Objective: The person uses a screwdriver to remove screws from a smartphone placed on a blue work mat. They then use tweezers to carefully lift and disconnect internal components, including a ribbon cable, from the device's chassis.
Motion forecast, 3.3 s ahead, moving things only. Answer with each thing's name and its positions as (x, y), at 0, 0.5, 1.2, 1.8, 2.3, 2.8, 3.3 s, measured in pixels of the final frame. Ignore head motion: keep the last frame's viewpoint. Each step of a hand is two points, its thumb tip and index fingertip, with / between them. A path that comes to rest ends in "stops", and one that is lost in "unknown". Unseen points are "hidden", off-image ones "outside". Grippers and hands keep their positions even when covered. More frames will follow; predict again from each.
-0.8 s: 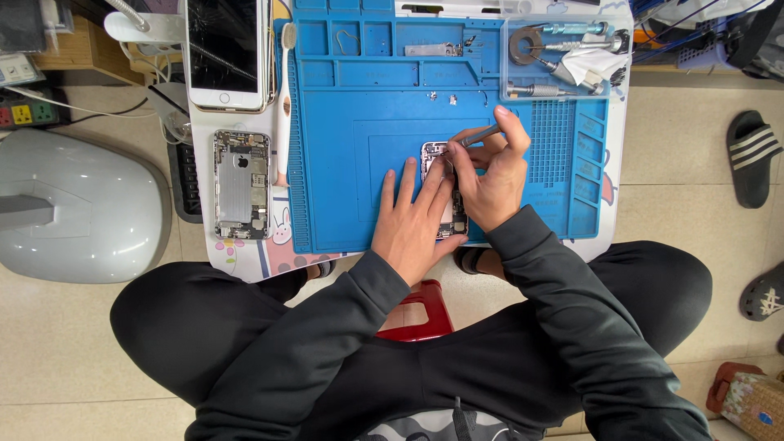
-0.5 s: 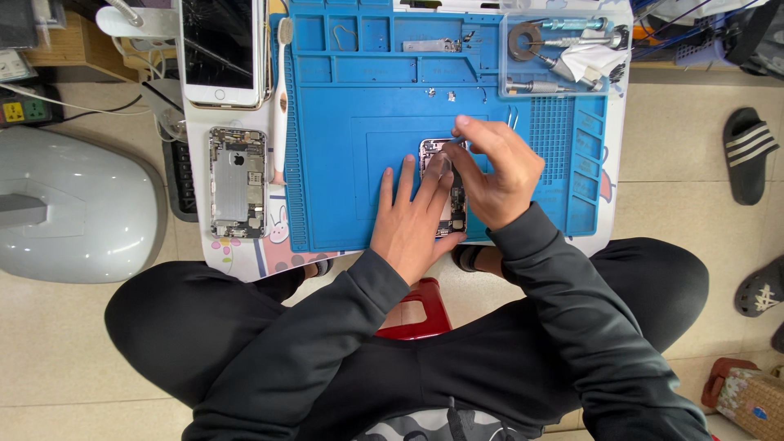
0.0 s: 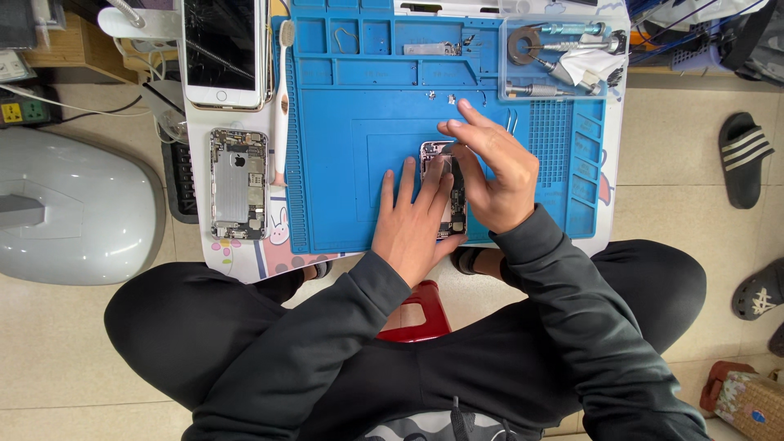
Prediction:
slim gray precision screwdriver: (454, 137) (458, 137) (456, 137) (448, 142) (452, 145) (458, 137) (476, 130)
right hand: (455, 143)/(448, 126) (455, 139)/(458, 119) (462, 138)/(465, 114) (452, 146)/(441, 125) (447, 151)/(447, 122) (456, 145)/(461, 110) (468, 135)/(484, 101)

